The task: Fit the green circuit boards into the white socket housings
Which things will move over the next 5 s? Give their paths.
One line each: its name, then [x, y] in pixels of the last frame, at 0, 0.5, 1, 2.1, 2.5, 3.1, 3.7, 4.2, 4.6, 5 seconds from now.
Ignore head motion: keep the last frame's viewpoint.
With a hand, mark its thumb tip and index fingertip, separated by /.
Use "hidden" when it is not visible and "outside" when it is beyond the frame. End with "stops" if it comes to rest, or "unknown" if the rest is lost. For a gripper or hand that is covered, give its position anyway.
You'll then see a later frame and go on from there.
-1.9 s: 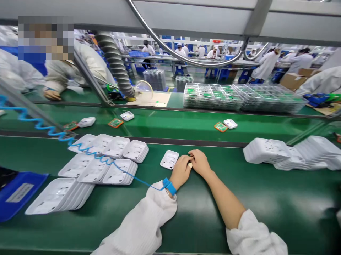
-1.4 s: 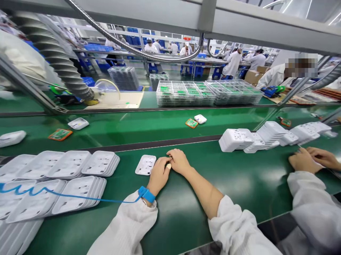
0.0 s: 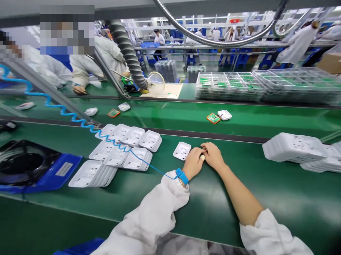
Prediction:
white socket housing: [182, 151] [182, 151] [182, 151] [191, 156] [194, 156] stops
left hand: [203, 156]/[207, 153] [202, 156]/[206, 154] [203, 158]/[208, 154] [184, 150]/[186, 148] [187, 150]/[189, 148] stops

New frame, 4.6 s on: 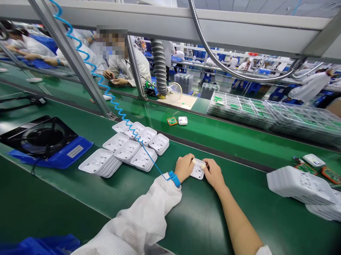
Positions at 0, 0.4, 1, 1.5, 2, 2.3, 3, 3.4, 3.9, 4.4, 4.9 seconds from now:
white socket housing: [198, 169] [198, 169] [198, 169] [198, 169] [194, 165] [189, 154] stops
green circuit board in orange frame: [306, 169] [306, 169] [306, 169] [306, 169] [306, 169] [306, 169] [252, 152] [217, 168] [207, 196] [209, 198] [204, 198]
left hand: [192, 161]/[195, 160] [192, 161]/[195, 160] [192, 162]/[195, 160] [192, 163]/[195, 161] [188, 158]/[192, 155] [187, 152]/[188, 145] [211, 182]/[217, 179] [205, 169]/[210, 167] [203, 172]/[205, 170] [209, 178]/[210, 177] [209, 181]/[210, 179]
right hand: [204, 165]/[202, 162] [204, 165]/[202, 162] [204, 165]/[202, 163] [204, 165]/[202, 162] [207, 162]/[206, 159] [209, 161]/[208, 157] [251, 146]/[259, 150] [220, 160]/[221, 164] [224, 179]/[222, 178] [220, 178]/[219, 174] [219, 180]/[216, 178]

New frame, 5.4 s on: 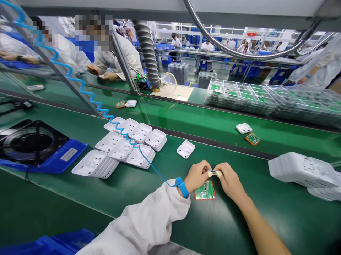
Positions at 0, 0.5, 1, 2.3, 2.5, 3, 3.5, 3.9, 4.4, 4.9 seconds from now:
white socket housing: [185, 149] [185, 149] [185, 149] [202, 168] [201, 170] [200, 169] [202, 170] [202, 170] [202, 169] [199, 166]
green circuit board in orange frame: [204, 190] [204, 191] [203, 194] [209, 185] [209, 188] [219, 173] [220, 174] [219, 174] [219, 172] [212, 163]
left hand: [209, 175]/[210, 172] [209, 175]/[211, 174] [208, 174]/[209, 175] [200, 167]/[204, 156] [199, 163]/[202, 160] [198, 160]/[200, 160] [199, 161]/[202, 162] [199, 162]/[203, 160] [200, 165]/[203, 160] [196, 159]/[199, 155]
right hand: [219, 172]/[216, 173] [217, 172]/[216, 175] [214, 172]/[211, 174] [212, 166]/[206, 161] [207, 165]/[206, 160] [202, 170]/[201, 169] [205, 168]/[204, 170] [205, 169]/[203, 171] [206, 169]/[205, 173] [206, 170]/[206, 170]

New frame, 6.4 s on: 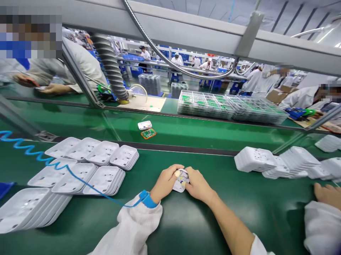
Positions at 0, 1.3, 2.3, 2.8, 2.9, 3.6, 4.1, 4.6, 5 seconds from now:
white socket housing: [181, 181] [168, 133] stops
white socket housing: [124, 155] [124, 155] [148, 154] [159, 158] [157, 161] stops
left hand: [177, 172]/[184, 169] [126, 156]/[126, 151] [150, 162]/[142, 148] [169, 168]/[163, 155] [178, 175]/[179, 165] [181, 180]/[185, 175] stops
right hand: [186, 182]/[184, 177] [183, 169]/[181, 167] [183, 169]/[180, 168] [183, 169]/[180, 166] [183, 169]/[180, 167] stops

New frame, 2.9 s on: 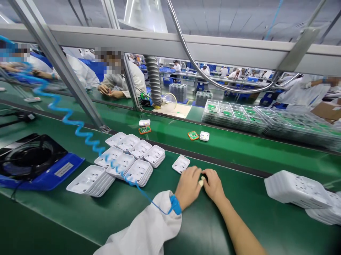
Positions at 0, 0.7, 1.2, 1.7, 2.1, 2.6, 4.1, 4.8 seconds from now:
left hand: [200, 183]/[202, 173] [202, 188]/[207, 185] stops

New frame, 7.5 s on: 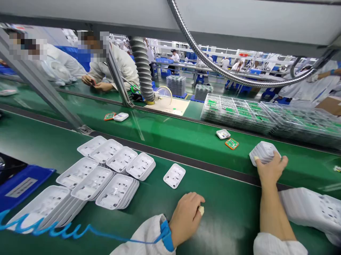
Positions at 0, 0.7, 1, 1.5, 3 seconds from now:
stack of white socket housings: [264, 153] [223, 195] hidden outside [126, 207]
left hand: [197, 210]/[203, 208] [197, 198]/[194, 178] [179, 218]/[184, 198] [150, 213]/[147, 200] [157, 183]/[149, 174]
right hand: [256, 156]/[274, 151] [216, 177]/[222, 166] [196, 235]/[191, 219] [172, 234]/[179, 200] [161, 185]/[164, 171]

